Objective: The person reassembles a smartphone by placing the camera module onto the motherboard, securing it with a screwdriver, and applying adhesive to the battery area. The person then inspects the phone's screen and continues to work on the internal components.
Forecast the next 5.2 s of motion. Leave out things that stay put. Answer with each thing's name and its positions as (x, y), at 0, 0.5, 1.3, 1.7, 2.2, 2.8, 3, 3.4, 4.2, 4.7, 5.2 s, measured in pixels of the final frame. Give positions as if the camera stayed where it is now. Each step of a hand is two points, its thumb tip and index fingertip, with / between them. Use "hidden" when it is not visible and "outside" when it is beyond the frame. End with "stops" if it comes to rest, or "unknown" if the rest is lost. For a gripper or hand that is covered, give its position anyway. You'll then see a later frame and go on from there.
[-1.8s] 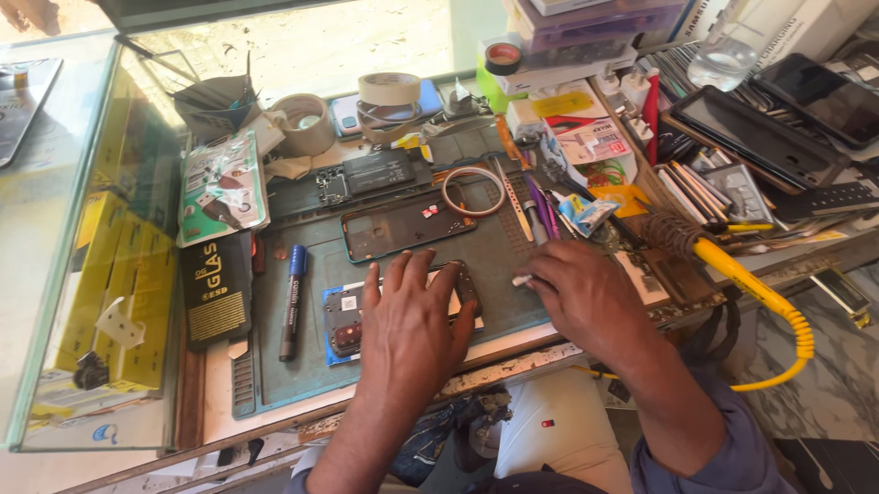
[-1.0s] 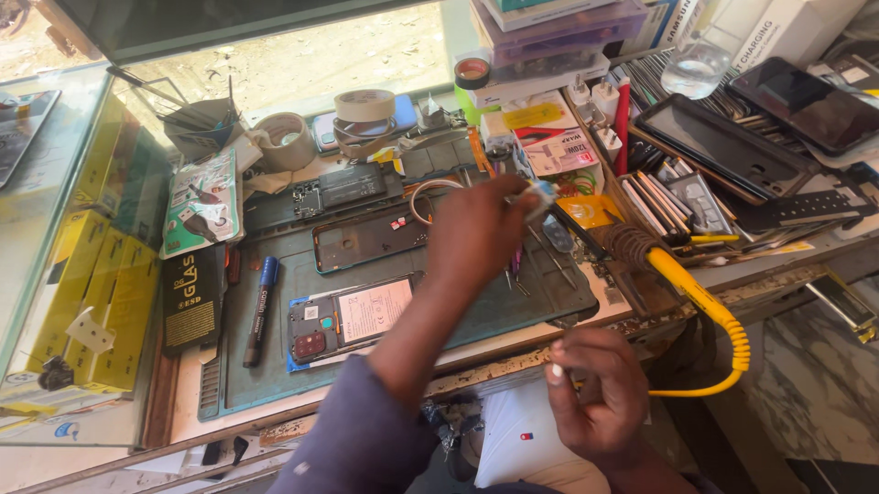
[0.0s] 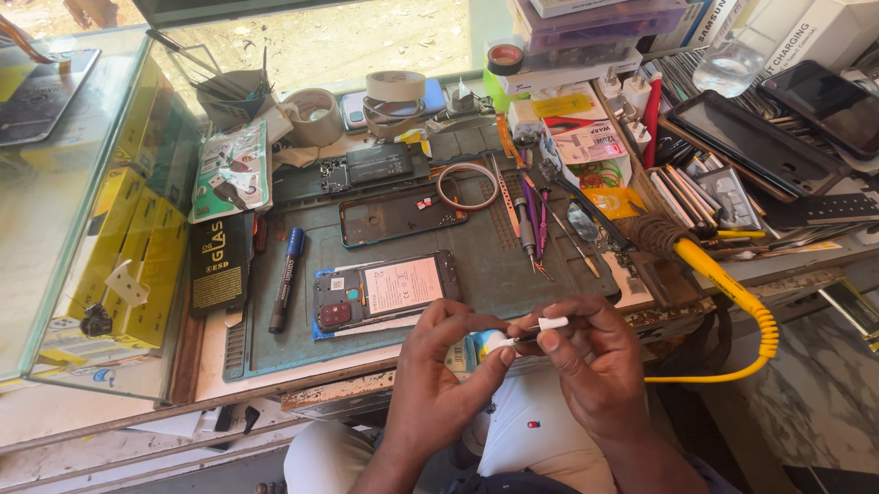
small white glue cap: (552, 322) (534, 327) (525, 333) (537, 318) (549, 301) (528, 321) (520, 329) (518, 329) (506, 341) (507, 354) (526, 358)
blue and white glue tube: (485, 346) (473, 344) (468, 349) (461, 359) (465, 357) (461, 357) (463, 355) (463, 356) (460, 358) (480, 365) (499, 369)
left hand: (509, 357)/(501, 327) (497, 352)/(483, 325) (492, 353)/(481, 330) (488, 364)/(479, 338) (492, 360)/(477, 339) (484, 360)/(473, 340) (488, 359)/(476, 337) (490, 359)/(478, 336) (486, 360)/(470, 336) (498, 377)/(484, 334) (515, 381)/(505, 323)
right hand: (546, 342)/(548, 317) (535, 341)/(527, 319) (525, 345)/(521, 324) (511, 359)/(506, 341) (568, 319)/(551, 329) (531, 336)/(529, 302) (522, 344)/(524, 315) (518, 344)/(520, 318) (507, 354)/(508, 331) (508, 354)/(520, 348) (528, 348)/(542, 352)

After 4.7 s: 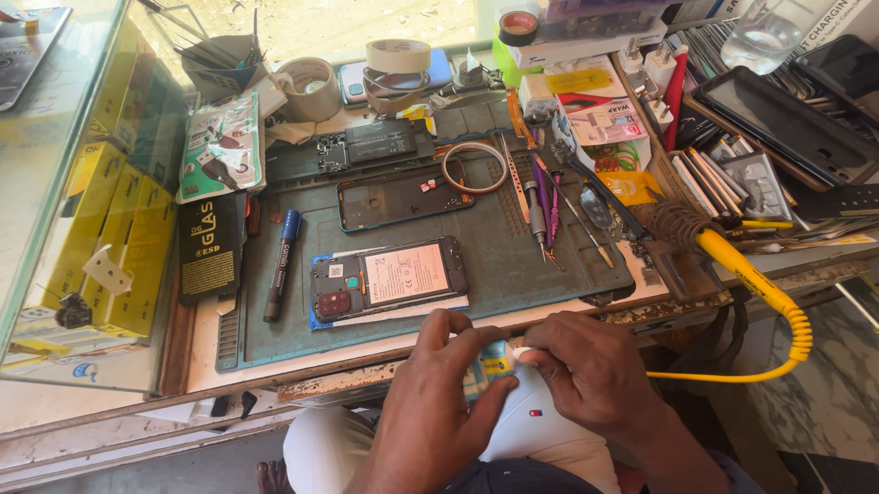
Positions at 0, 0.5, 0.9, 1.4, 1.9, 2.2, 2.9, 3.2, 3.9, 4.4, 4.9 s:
small white glue cap: (521, 354) (540, 357) (610, 229) hidden hidden hidden hidden hidden hidden (576, 224) (576, 224)
blue and white glue tube: (490, 365) (511, 368) (582, 205) (559, 189) stops
gray precision screwdriver: (537, 218) (537, 218) (537, 218) (537, 218) (537, 218) (537, 218) (537, 218) (526, 209) (459, 148) (448, 168) (441, 220)
left hand: (513, 382)/(498, 335) (531, 386)/(521, 323) (497, 403)/(487, 346) (447, 414)/(448, 378) (419, 425)/(419, 385) (409, 419)/(408, 381) (386, 326)/(370, 299) (388, 321)/(373, 292) (383, 314)/(370, 294) (385, 310)/(371, 291) (370, 294)/(353, 258)
right hand: (523, 355)/(536, 349) (543, 347)/(556, 351) (601, 231)/(613, 220) (474, 255)/(475, 238) (441, 223)/(468, 228) (484, 241)/(489, 228) (510, 205)/(519, 182) (501, 225)/(517, 207) (426, 152)/(442, 112) (417, 177)/(415, 119) (404, 222)/(412, 156)

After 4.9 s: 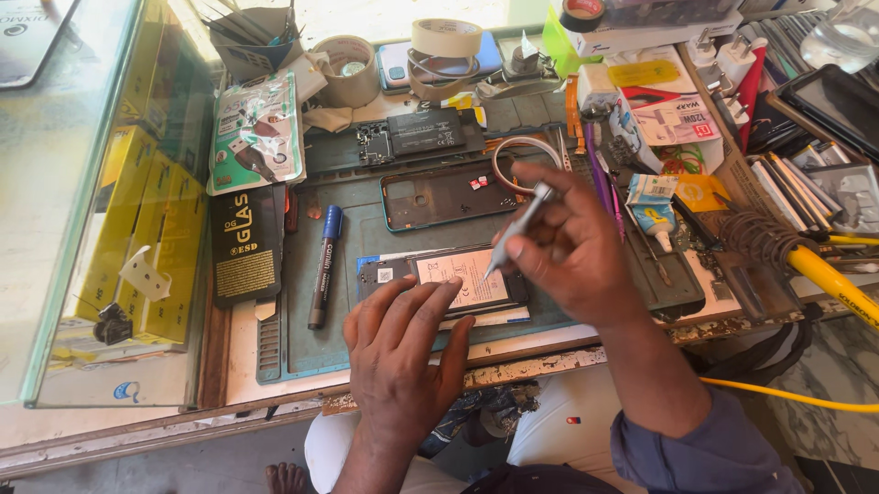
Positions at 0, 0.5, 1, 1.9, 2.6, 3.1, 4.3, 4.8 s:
gray precision screwdriver: (516, 231) (506, 253) (508, 262) (573, 238) (574, 240) (572, 243) (564, 246) (555, 251)
left hand: (465, 322)/(452, 282) (470, 323)/(467, 307) (467, 319)/(460, 309) (540, 379)/(519, 290) stops
right hand: (516, 245)/(523, 168) (505, 268)/(507, 196) (509, 286)/(515, 209) (568, 256)/(585, 183) (567, 256)/(581, 190) (564, 259)/(575, 198) (553, 267)/(565, 204) (547, 270)/(549, 204)

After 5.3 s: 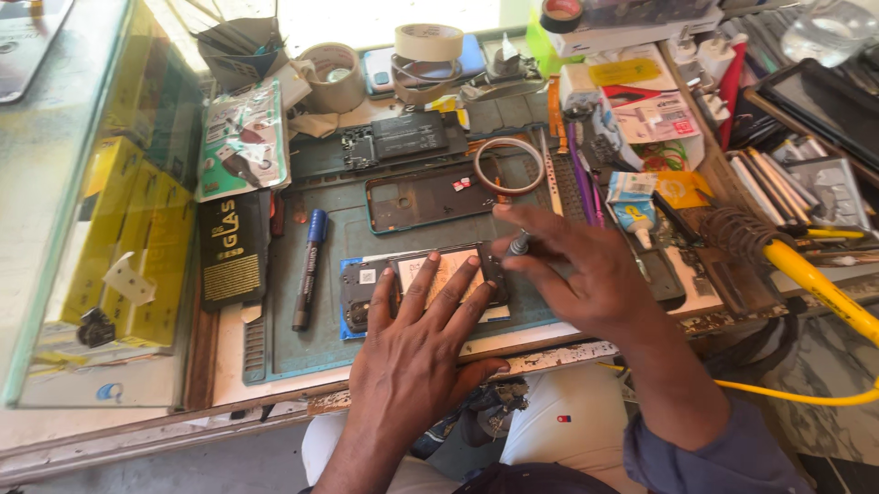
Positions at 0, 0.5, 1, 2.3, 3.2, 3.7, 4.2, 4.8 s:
gray precision screwdriver: (519, 244) (521, 238) (510, 245) (574, 220) (544, 229) (530, 218) (543, 150) (517, 177)
left hand: (504, 368)/(486, 283) (501, 369)/(480, 283) (501, 370)/(480, 283) (546, 336)/(492, 250) (506, 313)/(469, 208) (504, 305)/(479, 228) (506, 305)/(474, 239) (505, 305)/(470, 239)
right hand: (516, 263)/(508, 195) (504, 262)/(502, 193) (493, 270)/(498, 200) (559, 231)/(555, 183) (505, 249)/(499, 239) (502, 229)/(497, 222) (539, 138)/(530, 141) (494, 184)/(507, 172)

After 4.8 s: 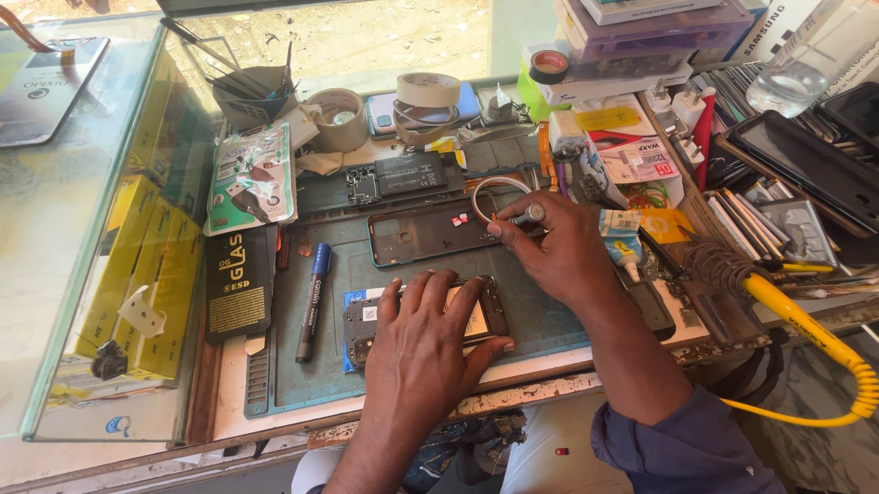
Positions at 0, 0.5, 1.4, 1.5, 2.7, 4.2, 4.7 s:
gray precision screwdriver: (518, 221) (511, 254) (508, 271) (508, 271) (523, 232) (502, 239) (505, 239)
left hand: (509, 344)/(475, 280) (457, 307)/(443, 288) (452, 309)/(443, 302) (452, 309)/(446, 303) (493, 339)/(471, 294) (506, 344)/(482, 303) (510, 345)/(483, 302)
right hand: (496, 227)/(508, 216) (507, 258)/(500, 249) (504, 285)/(501, 267) (503, 287)/(499, 268) (507, 245)/(530, 177) (495, 259)/(487, 198) (493, 264)/(488, 206)

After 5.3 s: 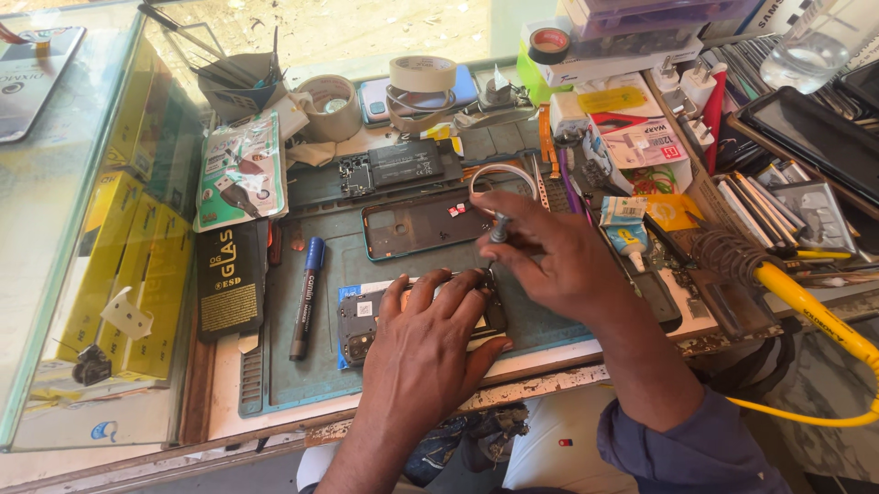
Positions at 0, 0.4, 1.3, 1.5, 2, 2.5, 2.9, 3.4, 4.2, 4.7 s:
gray precision screwdriver: (499, 231) (495, 233) (569, 212) (549, 225) (520, 189) (525, 247) (555, 204) (510, 205) (507, 203) (505, 241)
left hand: (504, 343)/(480, 300) (503, 346)/(479, 302) (504, 354)/(482, 303) (502, 357)/(483, 298) (496, 357)/(477, 298) (493, 352)/(475, 298) (494, 354)/(473, 298) (492, 352)/(473, 294) (490, 350)/(467, 294) (451, 311)/(431, 282)
right hand: (490, 253)/(482, 193) (484, 254)/(477, 190) (541, 222)/(568, 151) (539, 247)/(552, 182) (501, 204)/(511, 144) (510, 259)/(500, 200) (532, 220)/(554, 150) (497, 212)/(510, 179) (494, 214)/(506, 182) (500, 253)/(518, 205)

